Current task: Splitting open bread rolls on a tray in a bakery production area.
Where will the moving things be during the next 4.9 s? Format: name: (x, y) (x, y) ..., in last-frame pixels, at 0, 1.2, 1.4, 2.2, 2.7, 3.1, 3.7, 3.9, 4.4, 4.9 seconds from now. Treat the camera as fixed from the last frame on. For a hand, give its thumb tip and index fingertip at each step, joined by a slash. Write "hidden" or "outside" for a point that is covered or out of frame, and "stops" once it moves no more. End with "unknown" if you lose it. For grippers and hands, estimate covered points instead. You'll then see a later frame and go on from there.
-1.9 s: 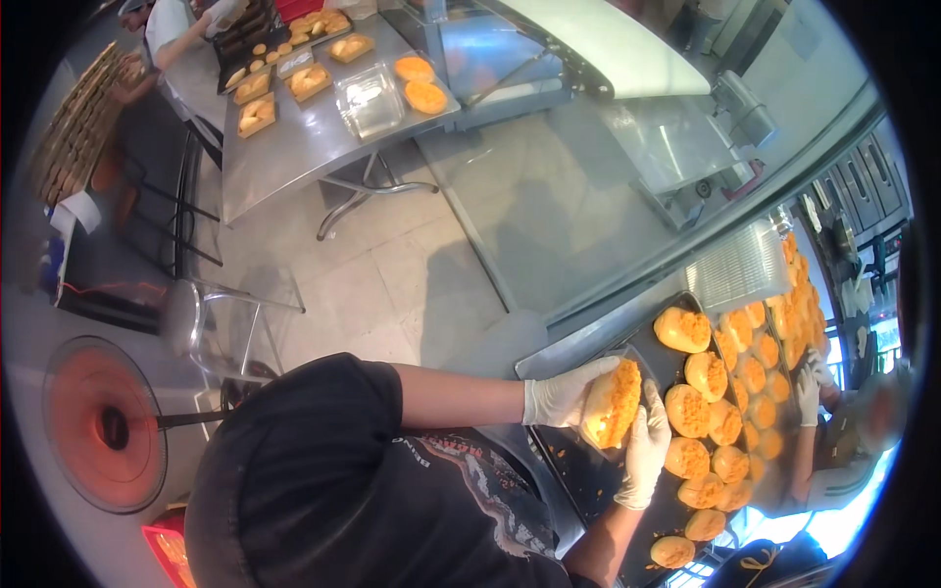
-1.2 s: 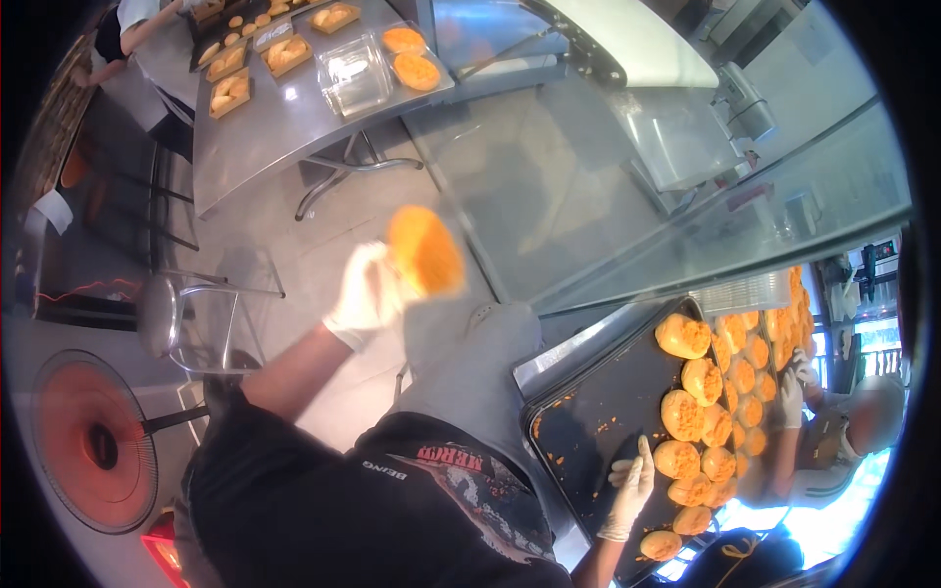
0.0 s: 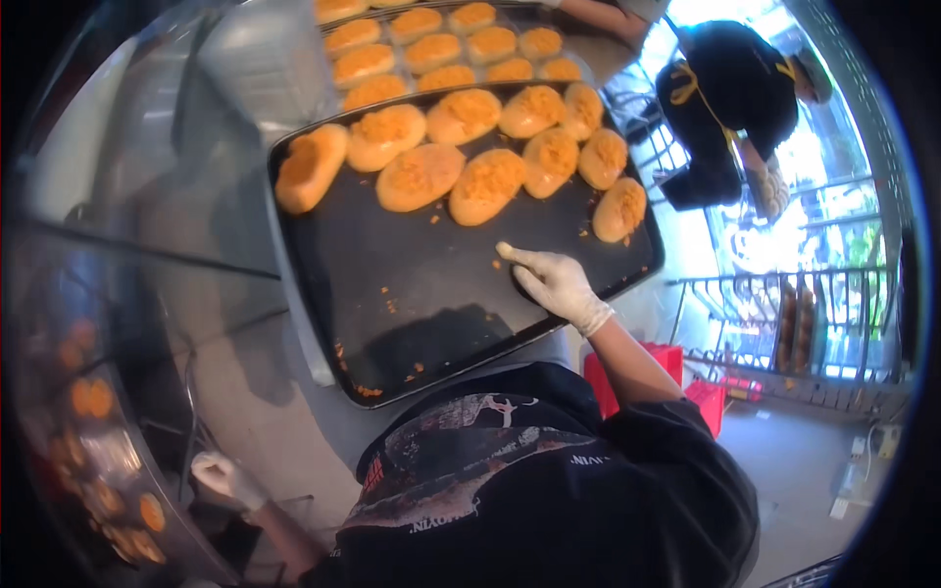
oval bread roll with orange floss topping: (619, 210) (619, 210) (619, 210) (580, 246) (491, 292) (403, 301) (422, 315) stops
left hand: (203, 456)/(206, 460) (511, 287)/(508, 285) (552, 252)/(551, 243) (560, 284)/(541, 208) (465, 326)/(445, 250) (355, 312)/(329, 280) (379, 314)/(376, 298) (397, 316)/(388, 299) (407, 286)/(395, 271) (402, 287)/(394, 275)
right hand: (518, 274)/(507, 251) (621, 251)/(626, 227) (626, 245)/(633, 231) (616, 225)/(602, 229) (544, 259)/(533, 273) (474, 309)/(472, 315) (478, 294)/(476, 295) (456, 298)/(453, 288) (427, 274)/(423, 264) (431, 277)/(423, 263)

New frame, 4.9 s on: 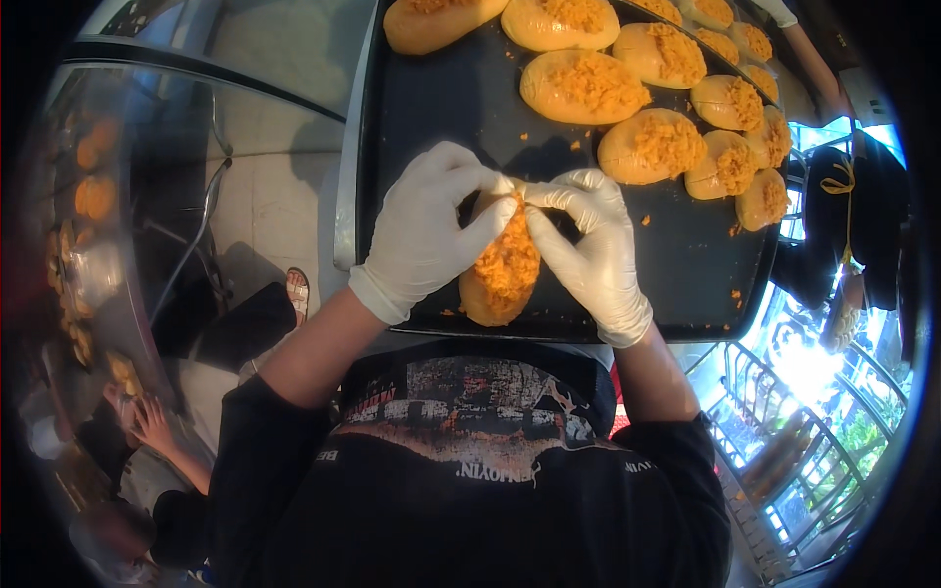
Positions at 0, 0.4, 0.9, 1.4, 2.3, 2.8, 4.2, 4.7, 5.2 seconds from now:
left hand: (497, 205)/(494, 185) (494, 197)/(495, 182) (493, 223)/(495, 196) (490, 219)/(494, 195) (464, 195)/(467, 185) (431, 254)/(400, 275) (488, 275)/(491, 260) (478, 308)/(482, 295) (479, 288)/(486, 275)
right hand: (538, 213)/(538, 191) (542, 225)/(546, 192) (550, 216)/(555, 185) (540, 218)/(539, 189) (571, 207)/(586, 227) (570, 245)/(576, 270) (525, 273)/(534, 268) (522, 316)/(530, 310) (530, 290)/(540, 281)

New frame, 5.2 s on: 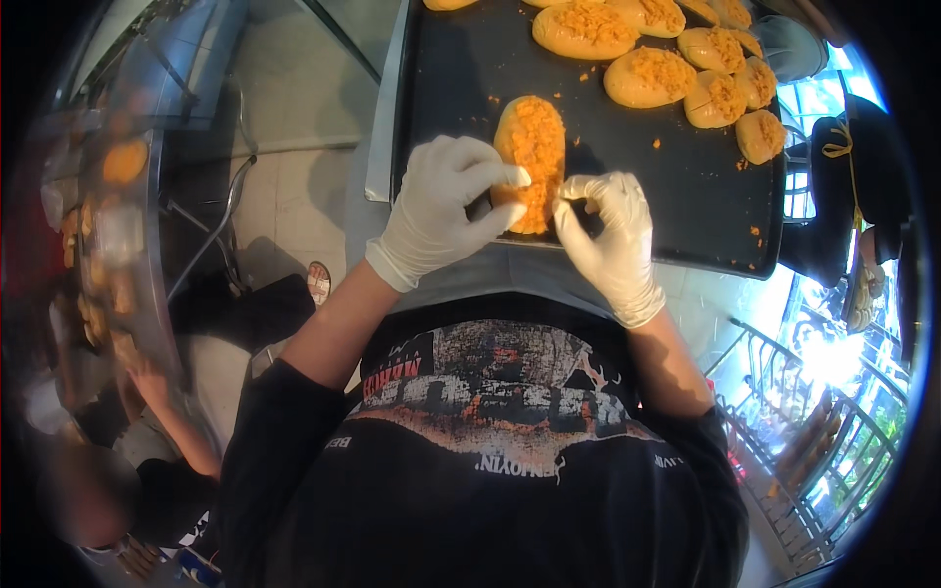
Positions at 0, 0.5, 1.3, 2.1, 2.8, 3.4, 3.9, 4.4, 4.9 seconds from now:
left hand: (509, 194)/(515, 176) (507, 205)/(513, 183) (496, 207)/(502, 183) (506, 215)/(516, 179) (516, 214)/(520, 183) (503, 177)/(503, 146) (516, 171)/(512, 147) (512, 156)/(512, 136) (511, 145)/(516, 120)
right hand: (557, 202)/(566, 186) (547, 220)/(559, 190) (550, 204)/(554, 170) (553, 225)/(555, 186) (560, 209)/(567, 189) (563, 197)/(562, 177) (560, 180)/(557, 160) (553, 166)/(556, 158) (555, 165)/(559, 148)

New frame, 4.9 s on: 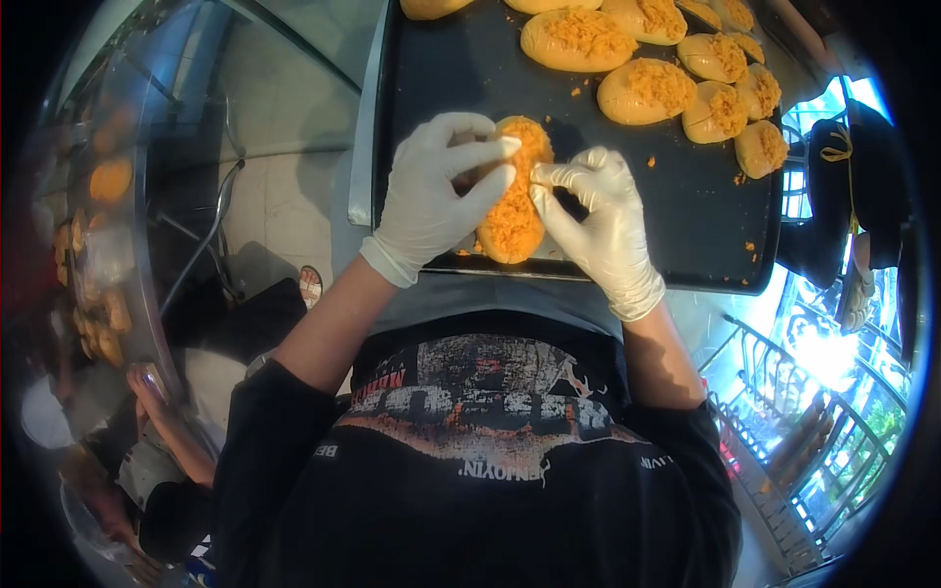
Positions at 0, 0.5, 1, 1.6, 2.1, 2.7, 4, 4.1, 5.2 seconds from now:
left hand: (496, 170)/(501, 142) (501, 158)/(502, 129) (437, 126)/(441, 105) (468, 189)/(467, 165) (457, 173)/(457, 164) (513, 160)/(515, 132) (500, 163)/(505, 143) stops
right hand: (543, 191)/(547, 173) (552, 173)/(555, 144) (551, 163)/(544, 134) (579, 173)/(576, 140) (580, 168)/(578, 136) (545, 160)/(550, 148) (558, 167)/(562, 157) (556, 174)/(559, 162) (554, 169)/(555, 153)

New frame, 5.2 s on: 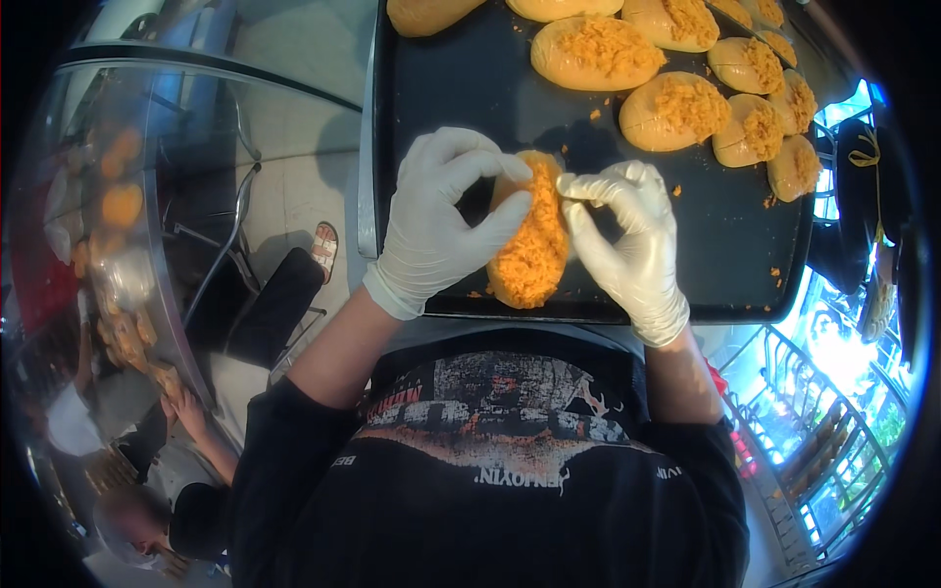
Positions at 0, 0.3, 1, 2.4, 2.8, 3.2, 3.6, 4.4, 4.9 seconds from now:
left hand: (511, 200)/(514, 182) (510, 203)/(516, 188) (515, 197)/(512, 185) (504, 207)/(500, 196) (502, 204)/(501, 185) (494, 205)/(500, 187) (502, 224)/(506, 204) (515, 216)/(518, 185) (507, 217)/(513, 189)
right hand: (571, 206)/(571, 190) (566, 210)/(561, 192) (547, 200)/(551, 190) (562, 199)/(569, 193) (559, 209)/(568, 201) (547, 192)/(552, 176) (556, 208)/(547, 190) (592, 230)/(593, 216) (565, 235)/(571, 223)

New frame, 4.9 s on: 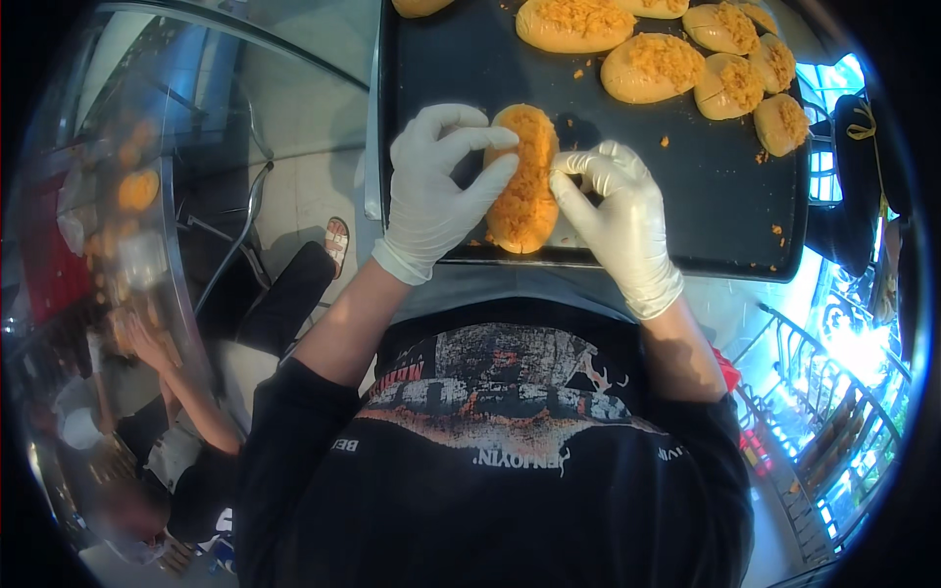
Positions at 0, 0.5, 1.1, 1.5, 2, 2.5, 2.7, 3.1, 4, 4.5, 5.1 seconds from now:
left hand: (503, 167)/(506, 140) (494, 172)/(499, 150) (497, 151)/(504, 130) (505, 158)/(515, 129) (501, 158)/(509, 133) (495, 151)/(497, 131) (502, 150)/(502, 134) (493, 160)/(495, 142) (506, 143)/(501, 117) (508, 137)/(503, 119) (598, 160)/(576, 102)
right hand: (559, 183)/(563, 171) (563, 191)/(564, 168) (556, 177)/(557, 150) (548, 160)/(544, 124) (549, 158)/(538, 126) (557, 157)/(549, 126) (550, 161)/(539, 130) (554, 174)/(536, 139) (577, 165)/(569, 141) (560, 156)/(546, 129) (588, 152)/(572, 128)

